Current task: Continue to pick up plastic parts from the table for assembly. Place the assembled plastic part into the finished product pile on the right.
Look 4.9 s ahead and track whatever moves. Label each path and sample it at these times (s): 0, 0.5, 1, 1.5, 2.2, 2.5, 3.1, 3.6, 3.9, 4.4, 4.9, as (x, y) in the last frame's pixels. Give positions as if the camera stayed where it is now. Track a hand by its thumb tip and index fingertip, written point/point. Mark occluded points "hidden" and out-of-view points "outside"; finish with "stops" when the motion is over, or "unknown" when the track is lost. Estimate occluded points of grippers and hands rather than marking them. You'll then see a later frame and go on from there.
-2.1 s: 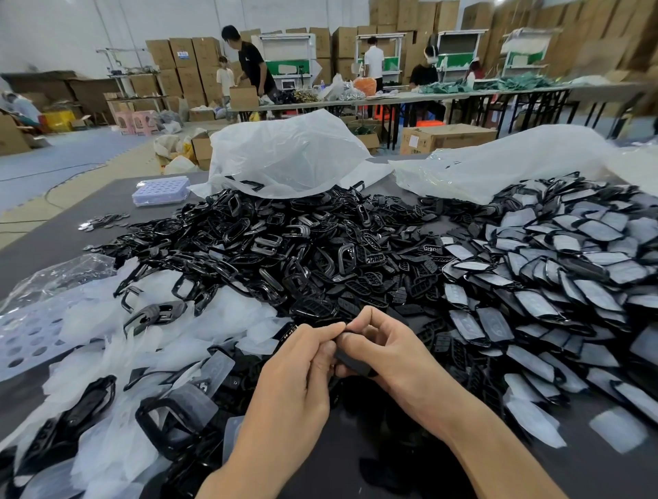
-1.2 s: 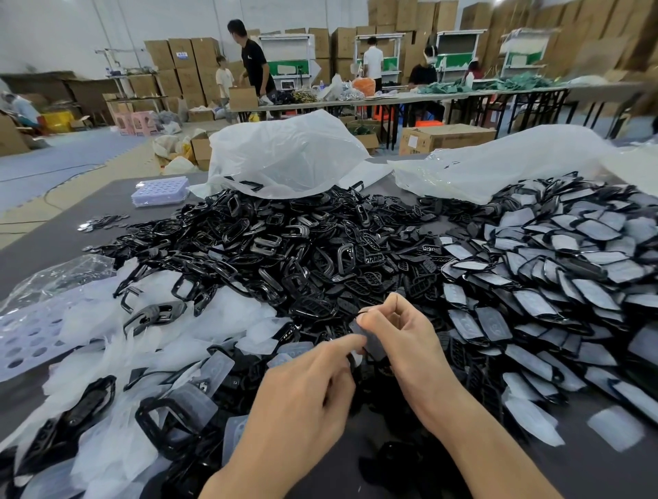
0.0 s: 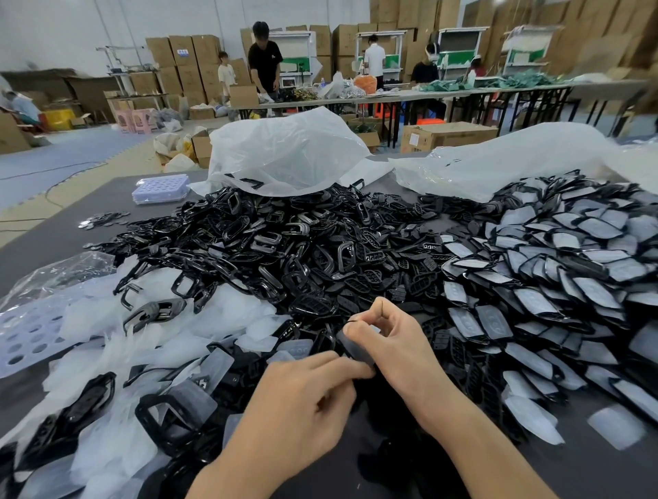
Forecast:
black plastic part with translucent cover: (357, 346) (343, 323) (333, 324) (342, 313) (530, 287) stops
black plastic frame: hidden hidden hidden hidden hidden (312, 340) (319, 334) (391, 304) (387, 290) (398, 292) (366, 317)
black plastic grille insert: hidden hidden hidden hidden hidden hidden hidden hidden (336, 329) (310, 336) (315, 318)
left hand: (346, 375)/(373, 372) (322, 328)/(333, 325) (313, 328)/(328, 326) (310, 322)/(320, 307) (332, 362)/(308, 335) (317, 360)/(313, 341) (332, 345)/(326, 321) (276, 345)/(278, 312) (341, 354)/(344, 341) (326, 334)/(332, 326) (314, 322)/(318, 317)
right hand: (345, 332)/(359, 334) (335, 319)/(330, 306) (342, 316)/(338, 313) (356, 307)/(357, 309) (365, 317)/(363, 287) (347, 332)/(341, 316) (333, 328)/(331, 323) (380, 292)/(374, 293) (391, 289)/(393, 272) (409, 284)/(392, 275) (370, 304)/(352, 300)

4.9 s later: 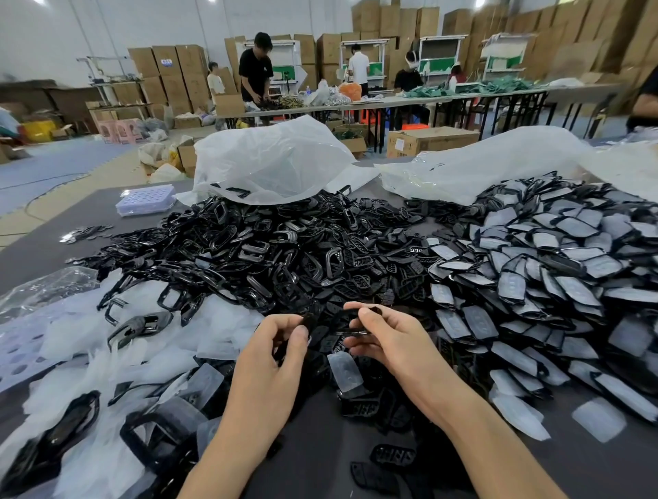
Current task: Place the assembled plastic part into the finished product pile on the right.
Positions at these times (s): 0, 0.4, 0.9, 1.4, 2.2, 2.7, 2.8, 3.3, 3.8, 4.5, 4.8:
black plastic frame: (355, 322) (352, 317) (326, 330) (321, 337) (377, 296) (354, 306) (354, 307) (338, 319) (330, 331) stops
black plastic grille insert: (304, 325) (297, 317) (320, 330) (318, 337) (371, 295) (350, 305) (350, 306) (334, 319) hidden hidden hidden
translucent plastic cover: (344, 370) (344, 370) (344, 370) (344, 370) (347, 372) (321, 343) (325, 341) (334, 345) (322, 342) stops
left hand: (303, 329)/(307, 325) (301, 320)/(298, 311) (307, 330)/(303, 325) (313, 335)/(314, 315) (341, 382)/(348, 358) (320, 344)/(334, 333) (318, 339)/(334, 332) (318, 340)/(331, 329) (308, 341)/(315, 341) (311, 345)/(312, 344) (309, 341)/(309, 340)
right hand: (359, 309)/(340, 306) (358, 309)/(345, 301) (337, 315)/(310, 309) (333, 317)/(305, 314) (383, 294)/(373, 288) (359, 302)/(348, 302) (359, 303)/(348, 302) (334, 323)/(341, 316) (327, 328)/(329, 323) (329, 326)/(326, 323) (329, 327)/(323, 318)

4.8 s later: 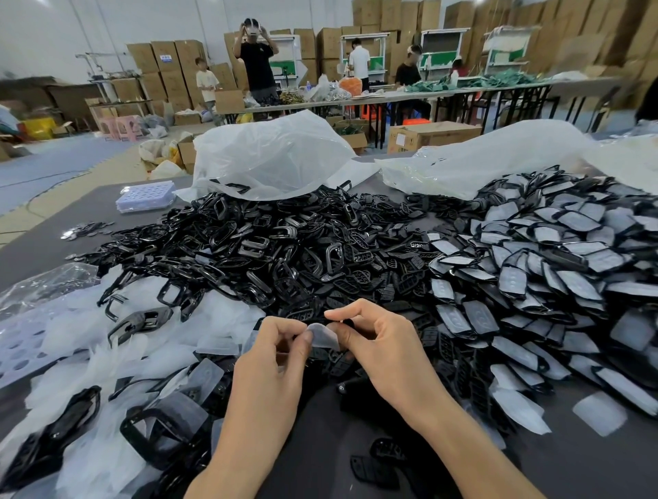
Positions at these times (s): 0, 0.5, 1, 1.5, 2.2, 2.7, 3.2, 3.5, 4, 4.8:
black plastic frame: (333, 329) (331, 330) (334, 331) (326, 326) (339, 338) (347, 343) (365, 325) (364, 328) (330, 340) (420, 247)
black plastic grille insert: hidden (327, 331) (330, 331) (322, 327) (338, 338) (347, 343) (365, 325) (364, 328) (330, 340) (420, 247)
translucent plastic cover: (322, 336) (326, 331) (329, 331) (321, 327) (337, 338) (347, 343) (365, 325) (364, 328) (330, 340) (421, 247)
left hand: (309, 336)/(309, 335) (307, 333)/(312, 323) (309, 336)/(320, 326) (302, 329)/(317, 317) (317, 338)/(331, 321) (331, 344)/(340, 319) (364, 383)/(387, 346) (332, 356)/(350, 333) (310, 333)/(321, 328) (303, 340)/(301, 302)
right hand: (328, 322)/(323, 314) (324, 327)/(319, 312) (322, 325)/(323, 314) (330, 314)/(316, 305) (322, 329)/(318, 324) (335, 325)/(353, 334) (352, 308)/(374, 319) (349, 311)/(373, 322) (319, 329)/(315, 329) (422, 271)/(422, 243)

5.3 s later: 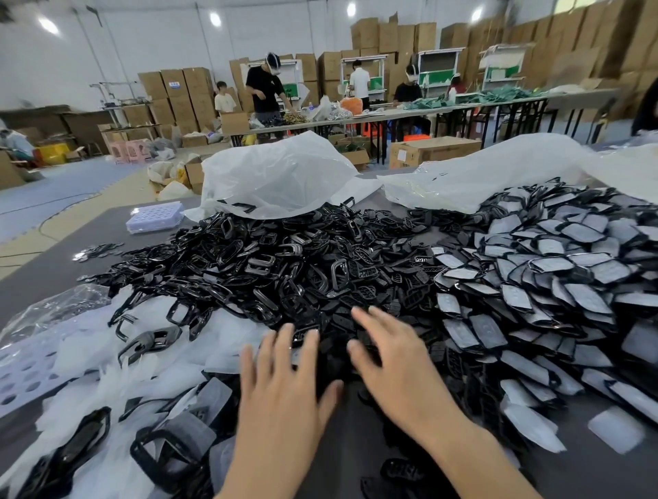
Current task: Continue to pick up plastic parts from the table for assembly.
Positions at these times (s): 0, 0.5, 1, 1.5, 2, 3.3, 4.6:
black plastic frame: hidden hidden (305, 369) (311, 371) (324, 364) (356, 329) (400, 302)
black plastic grille insert: hidden (336, 348) (327, 338) hidden hidden (317, 342) (396, 301)
left hand: (336, 386)/(308, 347) (336, 372)/(327, 373) (333, 358)/(340, 364) (323, 365)/(327, 370) (325, 373)/(331, 346) (319, 346)/(324, 337) (348, 383)/(343, 363)
right hand: (350, 339)/(350, 301) (349, 346)/(343, 343) (334, 342)/(325, 323) (320, 355)/(317, 330) (341, 354)/(328, 346) (364, 317)/(344, 321) (401, 301)/(401, 293)

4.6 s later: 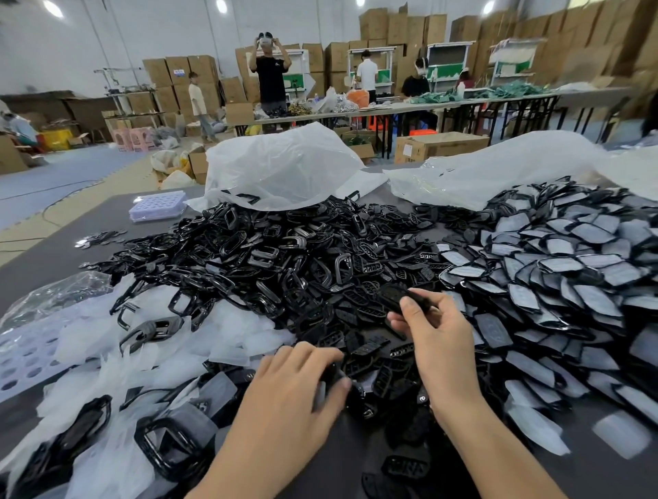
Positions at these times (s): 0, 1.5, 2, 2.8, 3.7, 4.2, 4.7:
black plastic frame: (404, 299) (341, 328) (352, 318) (339, 330) (335, 336) (334, 341) (342, 346)
black plastic grille insert: (400, 298) (336, 328) (347, 317) (334, 329) (331, 336) (331, 341) (339, 346)
translucent plastic cover: hidden (281, 330) (314, 356) (332, 350) (330, 336) (330, 341) (338, 346)
left hand: (350, 380)/(345, 360) (281, 324)/(280, 305) (311, 351)/(329, 334) (322, 343)/(325, 342) (305, 335)/(322, 328) (317, 343)/(320, 346) (323, 349)/(330, 346)
right hand: (406, 298)/(406, 290) (341, 325)/(335, 315) (355, 316)/(354, 313) (338, 334)/(336, 319) (339, 331)/(334, 325) (333, 335)/(327, 323) (331, 334)/(332, 330)

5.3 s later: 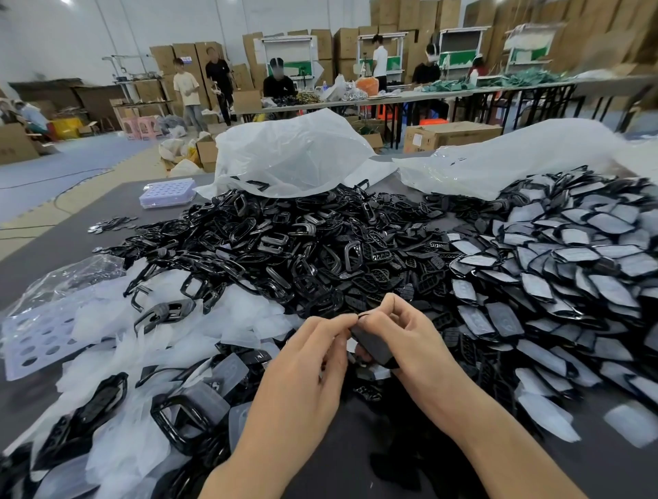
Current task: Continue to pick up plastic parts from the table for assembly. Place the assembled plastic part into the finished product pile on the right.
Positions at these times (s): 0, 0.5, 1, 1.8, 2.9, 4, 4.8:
black plastic frame: (372, 343) (380, 330) (365, 347) (361, 345) (392, 287) hidden hidden
black plastic grille insert: (372, 343) (380, 330) (365, 347) (361, 345) (387, 286) hidden hidden
translucent plastic cover: (372, 343) (380, 330) (365, 347) (361, 345) (386, 286) hidden hidden
left hand: (347, 340)/(362, 316) (371, 384)/(401, 357) (320, 343)/(336, 322) (322, 330)/(335, 315) (320, 326)/(332, 316) (337, 376)/(325, 343) (331, 341)/(332, 338)
right hand: (359, 324)/(377, 330) (366, 312)/(390, 320) (352, 328)/(371, 332) (346, 324)/(358, 330) (401, 285)/(395, 286) (360, 334)/(353, 322) (343, 298)/(344, 296)

